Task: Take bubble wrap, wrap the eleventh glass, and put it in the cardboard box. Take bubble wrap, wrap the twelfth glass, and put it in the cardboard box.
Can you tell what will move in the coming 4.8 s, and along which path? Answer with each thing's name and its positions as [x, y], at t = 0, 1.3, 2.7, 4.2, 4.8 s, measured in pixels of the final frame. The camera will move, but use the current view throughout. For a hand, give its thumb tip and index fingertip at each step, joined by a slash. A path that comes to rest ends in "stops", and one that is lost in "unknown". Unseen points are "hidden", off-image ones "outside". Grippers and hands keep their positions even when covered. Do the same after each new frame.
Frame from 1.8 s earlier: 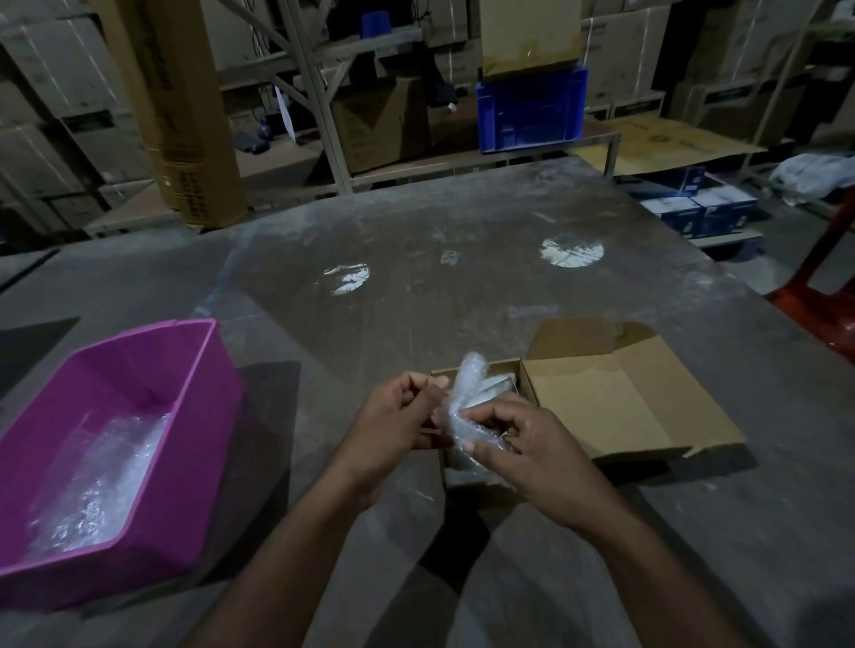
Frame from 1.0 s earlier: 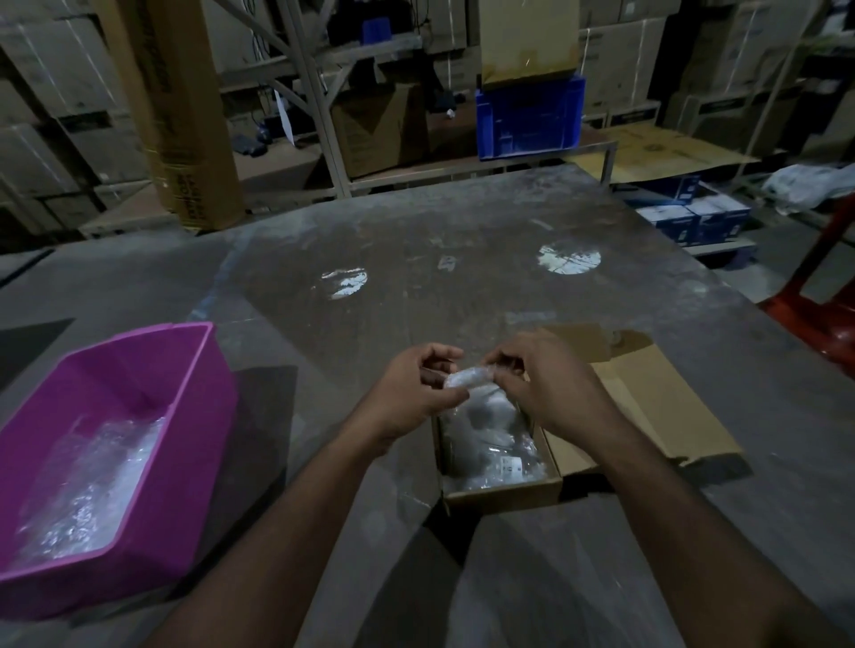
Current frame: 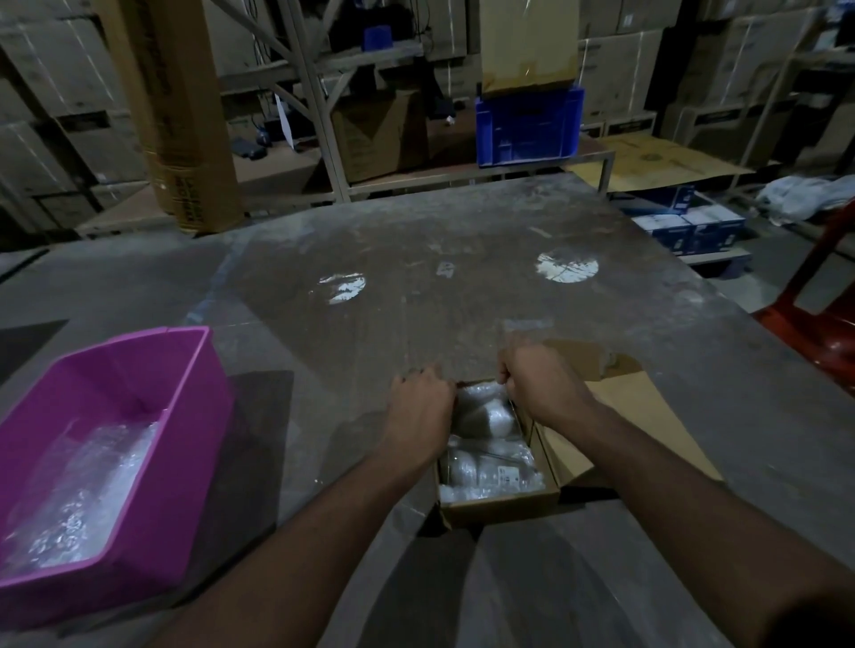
clear bubble wrap sheet: [80, 494] [80, 494] [80, 494] [112, 471] [7, 426]
left hand: [440, 401]/[450, 398] [440, 416]/[450, 408] [301, 392]/[314, 388] [23, 526]/[26, 499] outside
right hand: [511, 384]/[503, 383] [521, 392]/[527, 410] [386, 412]/[354, 415] [98, 524]/[106, 528] [12, 417]/[2, 430]

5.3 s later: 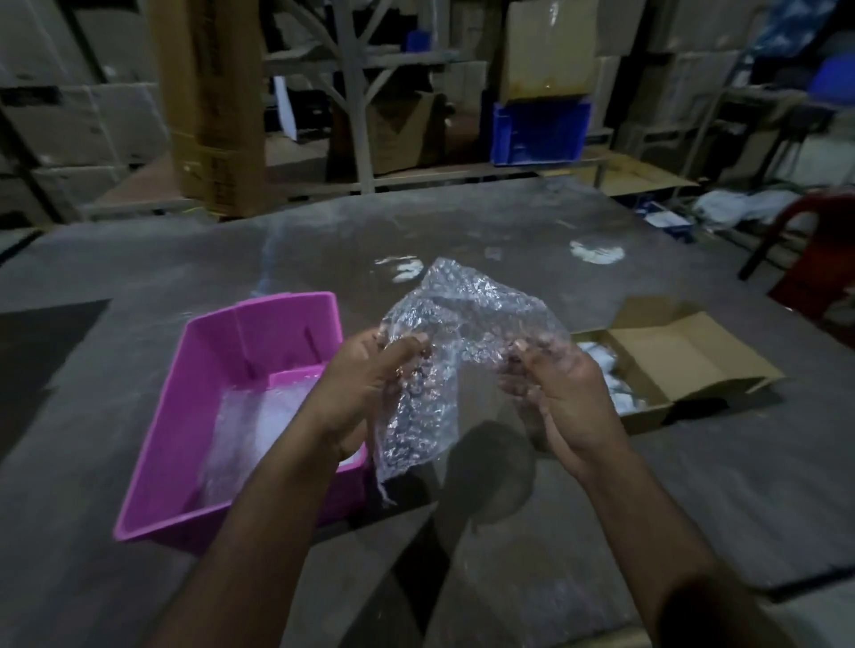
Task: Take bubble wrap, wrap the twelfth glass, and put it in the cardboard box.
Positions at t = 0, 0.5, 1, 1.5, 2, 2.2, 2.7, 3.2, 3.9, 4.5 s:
clear bubble wrap sheet: [454, 334] [553, 396] [567, 438] [607, 393] [640, 381] [643, 383] [659, 372] [650, 357] [652, 358] [645, 368]
left hand: [426, 343]/[429, 345] [512, 368]/[487, 340] [505, 397]/[522, 383] [563, 367]/[554, 359] [574, 348]/[563, 339] [569, 342]/[568, 329] [621, 359]/[608, 335] [610, 344]/[610, 341] [616, 349]/[612, 342] [585, 337]/[589, 329]
right hand: [517, 345]/[512, 336] [629, 371]/[640, 359] [627, 396]/[628, 384] [660, 374]/[666, 373] [695, 349]/[686, 329] [697, 353]/[683, 343] [700, 357]/[689, 335] [696, 336]/[693, 339] [696, 350]/[685, 345] [694, 343]/[696, 358]

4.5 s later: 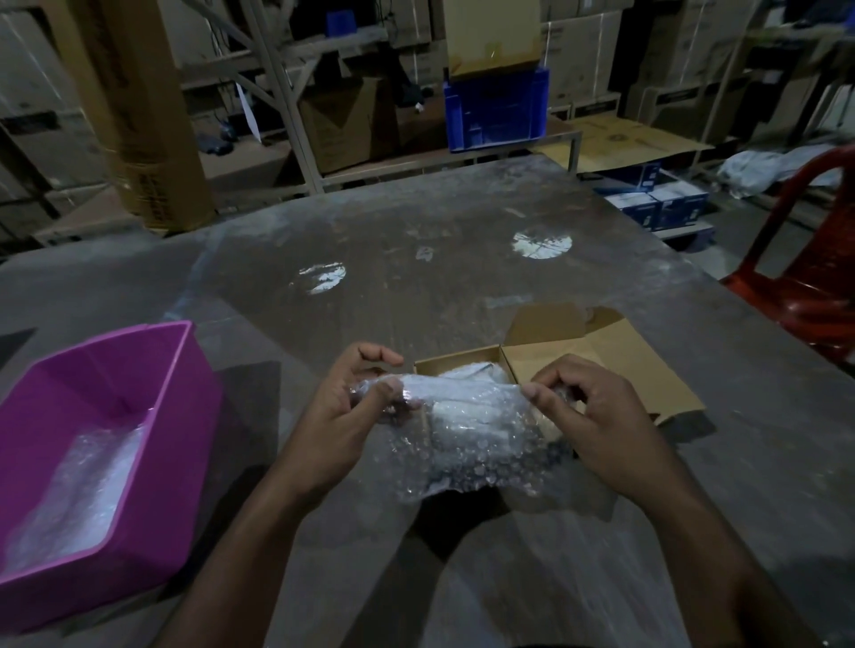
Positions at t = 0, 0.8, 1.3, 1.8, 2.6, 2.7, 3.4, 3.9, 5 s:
clear bubble wrap sheet: [468, 417] [465, 398] [471, 392] [472, 393] [477, 398] [479, 404] [467, 395] [515, 371] [512, 378]
left hand: [393, 381]/[398, 370] [415, 396]/[413, 394] [406, 381]/[429, 374] [419, 384]/[422, 392] [443, 411]/[424, 414] [454, 430]/[435, 417] [451, 363]/[452, 363] [491, 359]/[479, 330] [504, 368]/[501, 363]
right hand: [524, 385]/[530, 404] [519, 384]/[510, 387] [520, 385]/[501, 364] [531, 378]/[503, 354] [511, 385]/[503, 387] [510, 382]/[501, 378] [484, 386]/[479, 403] [519, 385]/[518, 377] [505, 394]/[512, 391]

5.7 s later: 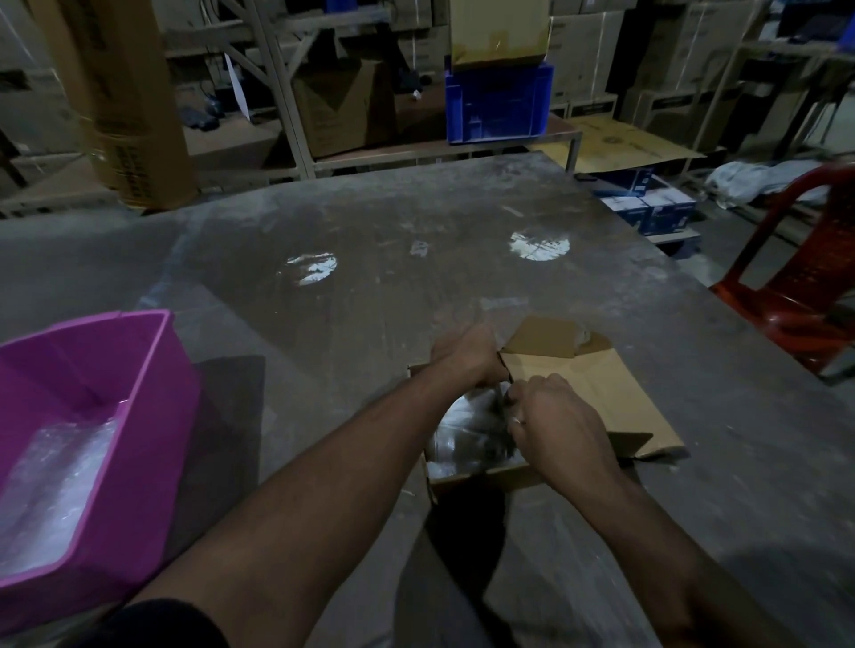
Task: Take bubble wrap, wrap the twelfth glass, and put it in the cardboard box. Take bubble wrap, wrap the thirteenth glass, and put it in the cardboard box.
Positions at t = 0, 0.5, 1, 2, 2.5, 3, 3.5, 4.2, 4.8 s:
large clear bubble wrap sheet: [53, 492] [53, 492] [53, 492] [53, 492] [53, 492] [53, 492] [30, 484] outside [245, 379]
left hand: [503, 368]/[489, 366] [498, 371]/[489, 379] [507, 359]/[484, 384] [287, 366]/[295, 380] outside [27, 563]/[43, 488] [36, 559]/[56, 483] outside [145, 327]/[180, 331]
right hand: [516, 411]/[508, 393] [522, 418]/[515, 413] [520, 427]/[517, 422] [355, 456]/[340, 452] [31, 485]/[16, 488] [76, 521]/[97, 510] [113, 508]/[103, 514] [85, 343]/[146, 297] [375, 356]/[356, 373]

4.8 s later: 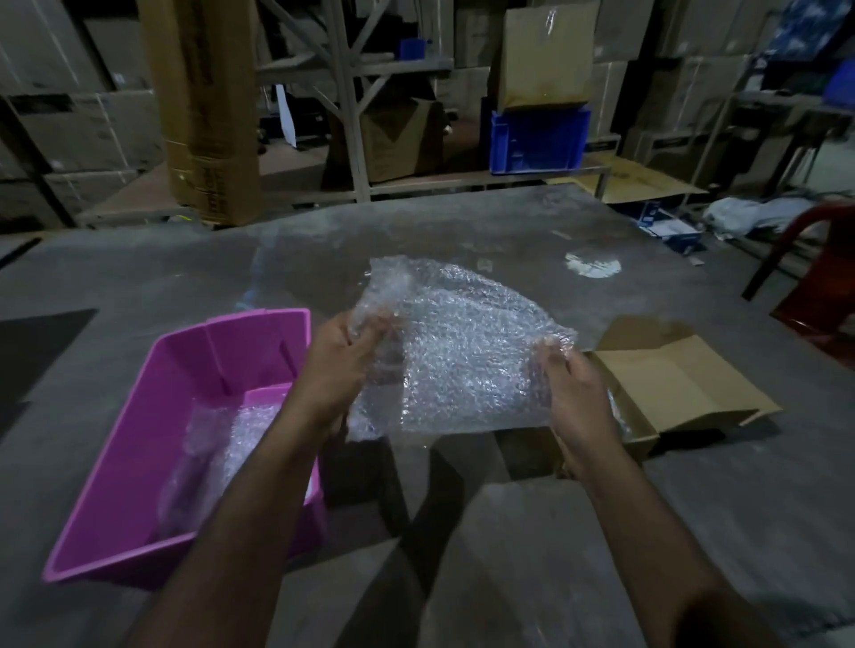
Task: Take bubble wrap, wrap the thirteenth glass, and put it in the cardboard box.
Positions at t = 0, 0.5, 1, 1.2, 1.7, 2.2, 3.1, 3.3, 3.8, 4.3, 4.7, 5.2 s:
large clear bubble wrap sheet: [457, 353] [466, 393] [436, 410] [422, 407] [432, 452] [438, 430] [475, 432] [476, 427] [477, 432] [485, 436] [494, 421] [524, 394]
left hand: [382, 309]/[397, 315] [385, 345]/[395, 356] [371, 335]/[377, 351] [356, 328]/[363, 342] [393, 299]/[407, 314] [365, 322]/[363, 325] [407, 350]/[402, 353] [395, 345]/[406, 341] [427, 366]/[424, 348] [426, 371]/[430, 375] [412, 352]/[441, 348] [479, 366]/[457, 363]
right hand: [547, 339]/[526, 353] [561, 358]/[553, 352] [515, 402]/[520, 407] [507, 433]/[504, 440] [483, 387]/[495, 357] [509, 361]/[518, 312] [535, 351]/[545, 357] [536, 349]/[541, 355] [519, 377]/[518, 354] [541, 362]/[526, 344] [558, 365]/[546, 353] [583, 350]/[568, 347]

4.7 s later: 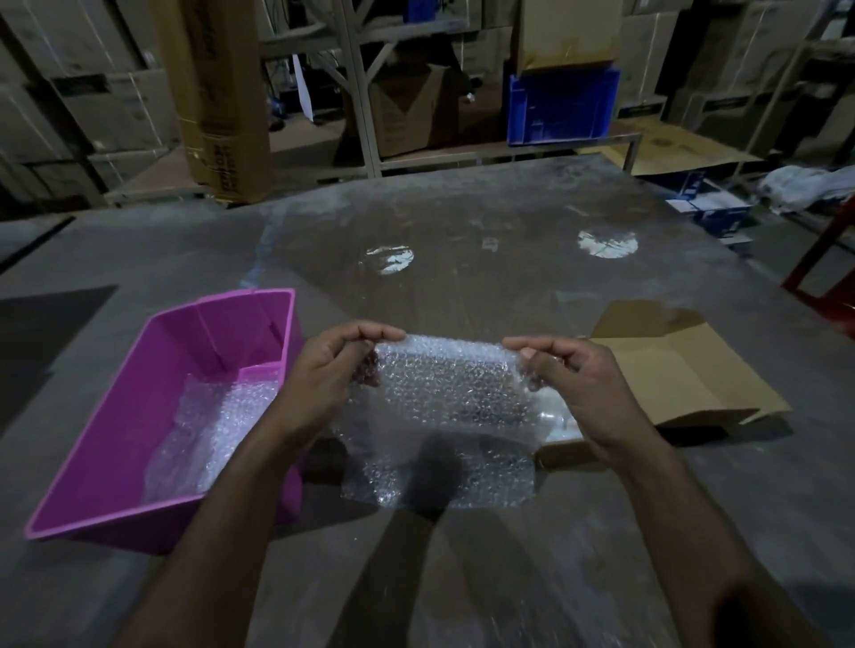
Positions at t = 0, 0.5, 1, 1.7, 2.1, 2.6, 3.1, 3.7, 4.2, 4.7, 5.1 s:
large clear bubble wrap sheet: [446, 412] [475, 386] [476, 382] [512, 391] [529, 383] [549, 387] [551, 390] [551, 387] [548, 389] [547, 370] [547, 379]
left hand: [369, 338]/[398, 335] [435, 354]/[413, 351] [407, 336]/[403, 326] [432, 359]/[453, 339] [463, 349]/[456, 339] [458, 329]/[484, 324] [483, 347]/[482, 344] [496, 360]/[496, 356] [473, 342]/[498, 334] [496, 352]/[494, 349] [488, 337]/[496, 324]
right hand: [522, 355]/[509, 343] [550, 340]/[536, 337] [529, 345]/[516, 317] [558, 356]/[555, 319] [581, 342]/[579, 344] [596, 365]/[582, 338] [603, 340]/[586, 342] [599, 354]/[592, 359] [612, 342]/[590, 328] [601, 348]/[589, 346] [599, 357]/[588, 339]

